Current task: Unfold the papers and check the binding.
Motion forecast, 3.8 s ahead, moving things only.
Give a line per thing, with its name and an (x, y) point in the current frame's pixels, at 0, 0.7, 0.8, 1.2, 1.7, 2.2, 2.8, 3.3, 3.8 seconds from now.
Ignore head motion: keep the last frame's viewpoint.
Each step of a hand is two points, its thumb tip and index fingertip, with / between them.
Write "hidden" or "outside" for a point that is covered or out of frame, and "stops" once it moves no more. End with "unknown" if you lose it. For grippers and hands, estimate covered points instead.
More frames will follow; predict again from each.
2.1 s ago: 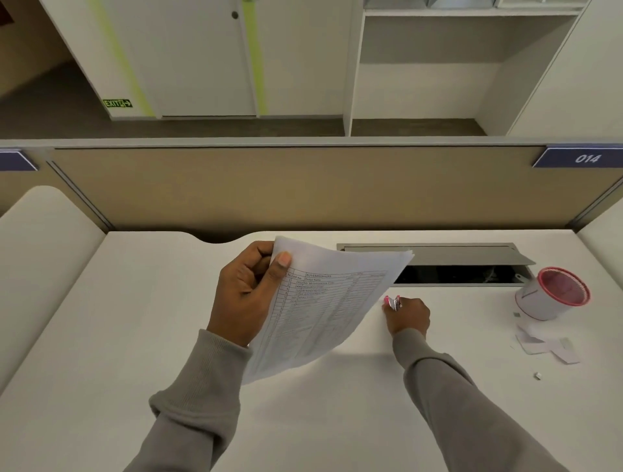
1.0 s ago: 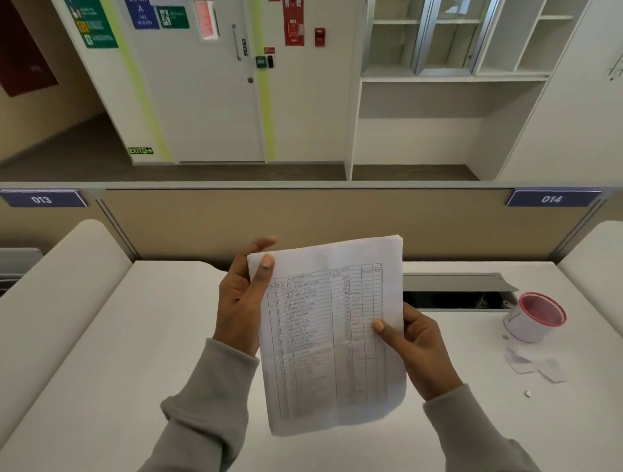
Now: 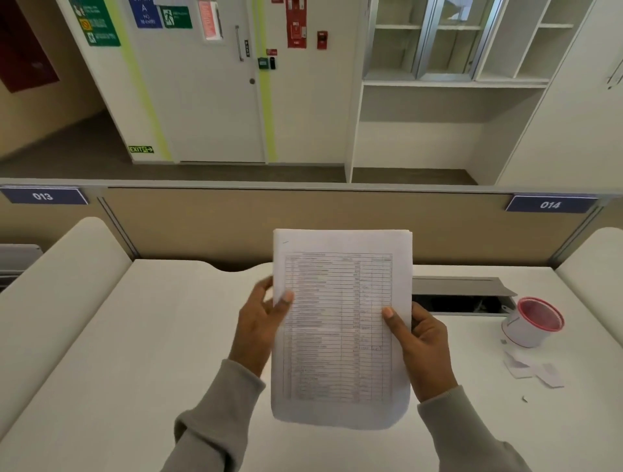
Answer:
stack of printed papers: (342, 328) (318, 308) (320, 314) (315, 331) (312, 335) (309, 328) (307, 319) stops
left hand: (291, 289)/(290, 281) (289, 313)/(281, 299) (292, 328)/(283, 310) (288, 346)/(272, 328) (296, 387)/(261, 337) (295, 375)/(266, 338) (283, 346)/(260, 336) (275, 349)/(261, 335) (288, 364)/(259, 343)
right hand: (385, 311)/(382, 303) (349, 325)/(349, 313) (348, 329)/(349, 318) (343, 336)/(347, 327) (337, 388)/(358, 334) (336, 377)/(352, 332) (334, 354)/(350, 333) (341, 345)/(348, 334) (337, 361)/(344, 347)

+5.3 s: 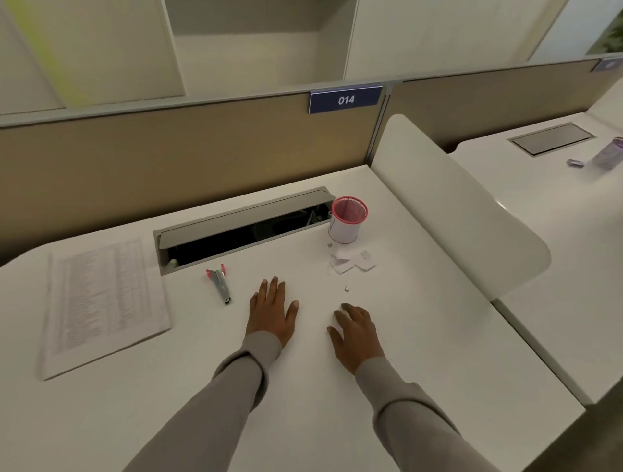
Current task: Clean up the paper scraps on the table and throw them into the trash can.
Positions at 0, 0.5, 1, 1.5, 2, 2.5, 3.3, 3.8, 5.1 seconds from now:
white paper scraps: (351, 261) (351, 261) (336, 260) (334, 267) (333, 275) (335, 270) (334, 267) (354, 232) (347, 218)
right hand: (332, 330)/(337, 316) (359, 269)/(383, 256) (342, 264)/(350, 249) (326, 266)/(330, 257) (345, 267)/(347, 257) (352, 285)/(355, 264) (334, 267)/(329, 264) (347, 232)/(351, 230) (335, 260)/(365, 251)

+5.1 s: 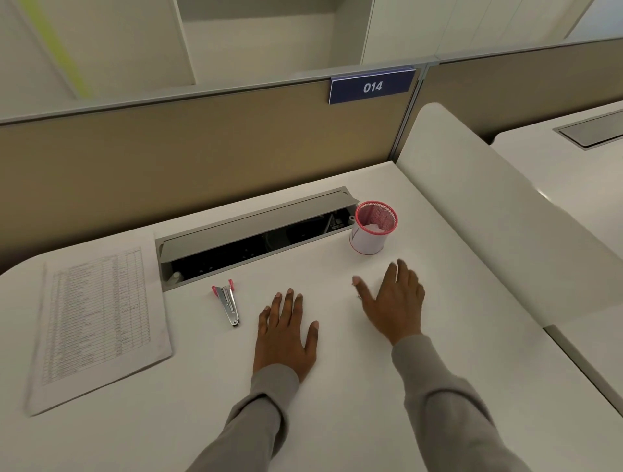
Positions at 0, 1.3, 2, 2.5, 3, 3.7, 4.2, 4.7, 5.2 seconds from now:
right hand: (359, 278)/(394, 267) (342, 297)/(364, 266) (324, 299)/(369, 274) (345, 284)/(349, 277) (361, 283)/(353, 283) (387, 216)/(384, 211) (387, 223)/(381, 221) (332, 298)/(366, 278) (333, 284)/(350, 280)

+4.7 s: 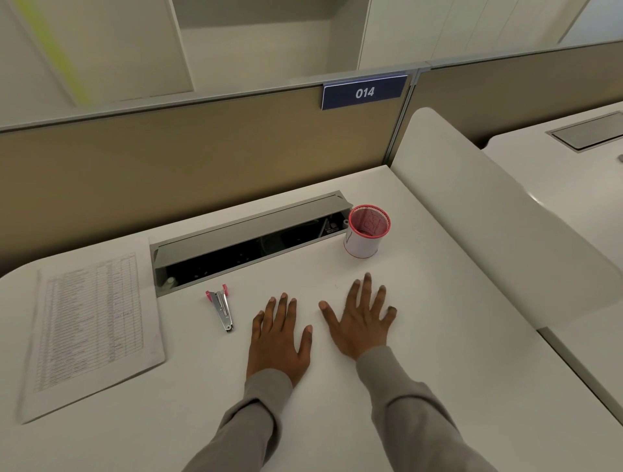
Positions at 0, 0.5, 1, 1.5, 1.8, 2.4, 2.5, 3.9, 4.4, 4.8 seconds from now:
right hand: (326, 302)/(360, 281) (327, 288)/(344, 283) (339, 289)/(346, 281) (343, 288)/(339, 287) (349, 290)/(344, 290) (383, 215)/(380, 216) (386, 208)/(381, 209) (348, 290)/(344, 288) (375, 231)/(372, 233) (386, 219)/(380, 217)

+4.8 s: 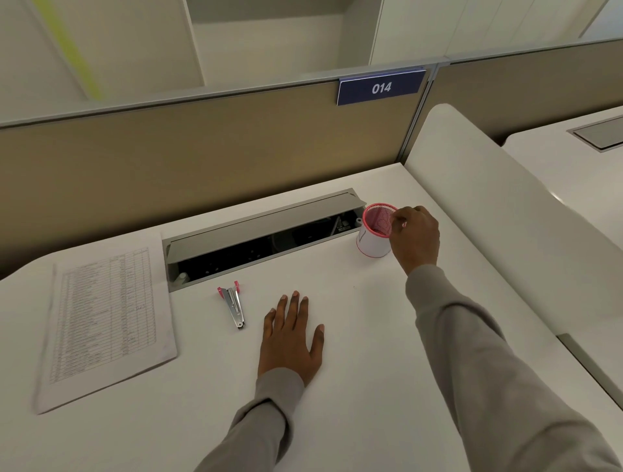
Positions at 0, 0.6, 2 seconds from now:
right hand: (402, 218)/(395, 216) (358, 288)/(357, 285) (396, 214)/(392, 213)

